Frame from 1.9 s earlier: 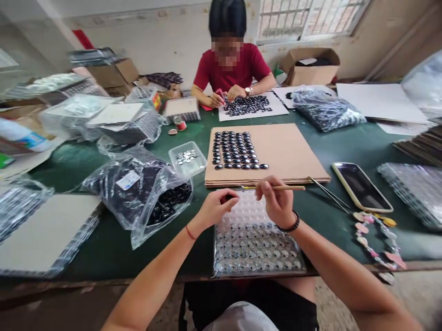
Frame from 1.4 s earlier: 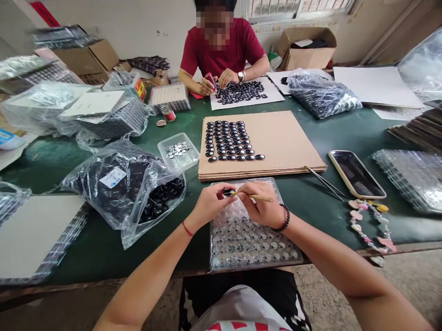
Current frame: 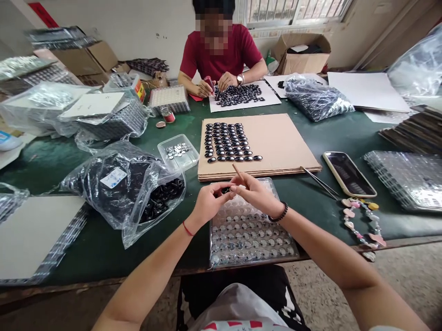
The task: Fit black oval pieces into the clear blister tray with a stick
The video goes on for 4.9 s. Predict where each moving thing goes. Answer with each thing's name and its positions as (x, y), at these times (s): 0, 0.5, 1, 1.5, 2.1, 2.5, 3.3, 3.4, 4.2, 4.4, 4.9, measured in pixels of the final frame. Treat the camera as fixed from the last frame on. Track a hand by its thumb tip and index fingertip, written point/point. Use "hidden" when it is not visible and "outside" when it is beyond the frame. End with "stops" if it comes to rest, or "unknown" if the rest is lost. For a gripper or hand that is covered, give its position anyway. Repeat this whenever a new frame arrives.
thin wooden stick: (239, 174) (241, 171) (265, 138) (263, 141) (233, 202) (250, 188) (252, 188) (258, 184) (268, 174) (268, 176) (254, 192)
black oval piece: (226, 190) (231, 190) (257, 146) (255, 153) stops
black oval piece: hidden hidden (199, 176) (205, 178) hidden hidden (221, 194) (216, 190) (213, 190) (213, 190) (228, 190)
left hand: (235, 193)/(234, 185) (229, 185)/(233, 185) (205, 180)/(202, 169) (208, 174)/(209, 171) (220, 178)/(216, 182) (229, 191)/(233, 187) (226, 185)/(224, 194) (218, 178)/(218, 187) (194, 164)/(190, 156) (224, 186)/(223, 188) (237, 197)/(236, 188)
right hand: (232, 186)/(233, 183) (232, 189)/(228, 183) (261, 146)/(259, 145) (259, 147)/(259, 150) (225, 213)/(230, 214) (239, 190)/(239, 193) (243, 188)/(241, 193) (248, 183)/(245, 187) (261, 173)/(254, 178) (258, 176)/(253, 181) (242, 193)/(241, 198)

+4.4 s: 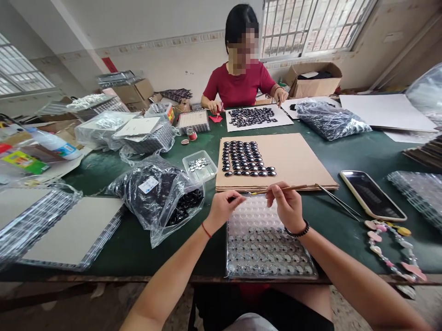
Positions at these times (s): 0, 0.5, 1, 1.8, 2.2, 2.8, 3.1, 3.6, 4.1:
thin wooden stick: (283, 188) (270, 202) (265, 205) (264, 190) (270, 183) (282, 151) (270, 155) (282, 166) (256, 206)
black oval piece: (231, 199) (245, 200) (244, 201) (245, 203) (252, 195) (271, 160) (266, 163) stops
black oval piece: hidden hidden hidden hidden hidden hidden hidden (211, 190) (230, 194)
left hand: (242, 196)/(240, 198) (253, 207)/(252, 199) (253, 205)/(252, 200) (254, 208)/(254, 200) (233, 203)/(234, 196) (198, 194)/(199, 189) (196, 192)/(195, 189) (214, 184)/(215, 184) (236, 186)/(237, 181)
right hand: (274, 187)/(269, 192) (259, 203)/(257, 207) (256, 204)/(255, 208) (252, 202)/(255, 201) (254, 195)/(257, 191) (273, 160)/(274, 160) (269, 162)/(270, 163) (273, 169)/(265, 179) (246, 215)/(257, 221)

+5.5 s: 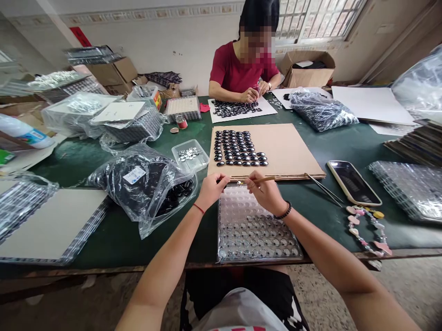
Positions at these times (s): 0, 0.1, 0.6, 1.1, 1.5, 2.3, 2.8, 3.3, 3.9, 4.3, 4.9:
thin wooden stick: (261, 179) (263, 178) (269, 174) (271, 172) (261, 182) (259, 185) (257, 189) (257, 188) (254, 187) (262, 172) (266, 167)
black oval piece: (220, 179) (219, 179) (225, 185) (230, 187) (234, 188) (233, 185) (234, 186) (233, 186) (232, 185) (232, 184) (230, 178)
left hand: (231, 176)/(229, 183) (233, 176)/(232, 180) (241, 183)/(241, 182) (216, 166)/(215, 175) (246, 193)/(240, 190) (243, 191)/(242, 183) (243, 190)/(242, 184) (243, 188)/(242, 184) (241, 188)/(242, 184) (242, 187)/(242, 182) (241, 179)/(238, 175)
right hand: (246, 180)/(249, 184) (249, 177)/(250, 181) (255, 173)/(254, 179) (257, 170)/(257, 177) (247, 182)/(249, 185) (247, 185)/(246, 188) (245, 187)/(244, 190) (245, 186)/(245, 189) (244, 186)/(244, 189) (253, 169)/(251, 177) (257, 162)/(262, 174)

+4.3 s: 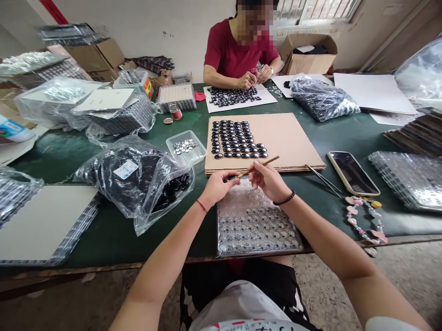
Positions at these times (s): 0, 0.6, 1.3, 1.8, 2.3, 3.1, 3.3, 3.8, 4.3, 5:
thin wooden stick: (262, 165) (266, 160) (252, 162) (258, 162) (254, 166) (286, 142) (283, 134) (261, 133) (282, 146) (252, 189)
black oval piece: (230, 177) (227, 172) (236, 182) (240, 173) (240, 174) (265, 152) (266, 144) (258, 140) stops
black oval piece: hidden hidden hidden hidden hidden (207, 177) (206, 176) (214, 173) (212, 174) (218, 178)
left hand: (241, 180)/(240, 175) (240, 172)/(237, 168) (249, 185)/(248, 177) (241, 178)/(236, 174) (241, 178)/(237, 180) (209, 165)/(209, 168) (208, 168)/(204, 163) (215, 166)/(217, 162) (215, 163)/(218, 162) (224, 164)/(221, 167)
right hand: (253, 162)/(250, 170) (257, 154)/(262, 167) (242, 178)/(245, 173) (247, 171)/(248, 169) (246, 174)/(247, 174) (268, 153)/(269, 152) (270, 141)/(270, 141) (259, 139)/(258, 140) (268, 147)/(253, 158) (243, 200)/(254, 205)

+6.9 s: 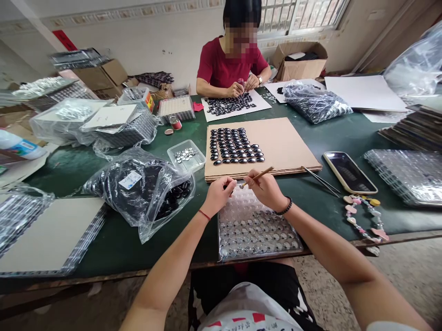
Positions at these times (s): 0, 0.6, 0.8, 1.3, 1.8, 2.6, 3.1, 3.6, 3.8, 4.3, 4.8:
thin wooden stick: (258, 176) (271, 170) (270, 170) (274, 168) (267, 174) (260, 184) (265, 185) (259, 186) (254, 188) (254, 167) (241, 170)
left hand: (236, 182)/(234, 188) (242, 183)/(244, 180) (243, 185)/(243, 183) (194, 161)/(190, 159) (249, 192)/(245, 195) (247, 192)/(246, 188) (247, 192)/(245, 186) (247, 189)/(247, 186) (246, 188)/(246, 185) (246, 188)/(248, 187) (246, 187)/(248, 182)
right hand: (246, 178)/(249, 184) (252, 171)/(253, 178) (252, 173)/(253, 180) (257, 168)/(257, 177) (256, 173)/(256, 181) (245, 184)/(248, 189) (247, 185)/(247, 190) (244, 185)/(246, 191) (243, 188)/(245, 194) (248, 173)/(251, 185) (241, 182)/(243, 182)

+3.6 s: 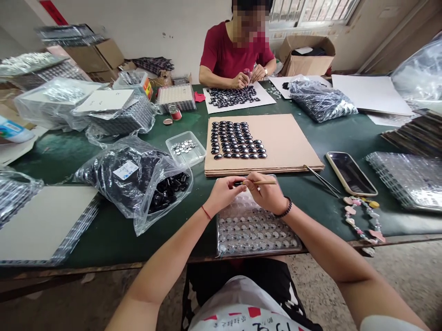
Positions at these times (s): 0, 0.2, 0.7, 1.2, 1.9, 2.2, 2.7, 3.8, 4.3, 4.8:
thin wooden stick: (261, 182) (257, 184) (258, 162) (244, 164) (264, 123) (255, 130) (284, 122) (254, 168) (260, 175) (278, 167)
black oval piece: (237, 184) (235, 182) (236, 184) (237, 181) (259, 132) (255, 138) (258, 135) stops
black oval piece: hidden hidden hidden hidden (216, 191) (217, 197) (220, 194) hidden hidden (234, 193)
left hand: (248, 184)/(249, 181) (247, 183)/(248, 181) (247, 183)/(250, 182) (248, 182)/(249, 178) (222, 172)/(222, 165) (220, 164)/(228, 169) (229, 169)/(230, 171) (239, 179)/(239, 178) (239, 178)/(237, 185) (245, 180)/(244, 179)
right hand: (246, 180)/(248, 186) (244, 183)/(246, 189) (250, 168)/(253, 180) (243, 177)/(244, 177) (262, 133)/(260, 132) (257, 135)/(255, 137) (276, 128)/(264, 136) (244, 173)/(243, 178) (249, 176)/(248, 181) (260, 168)/(258, 175)

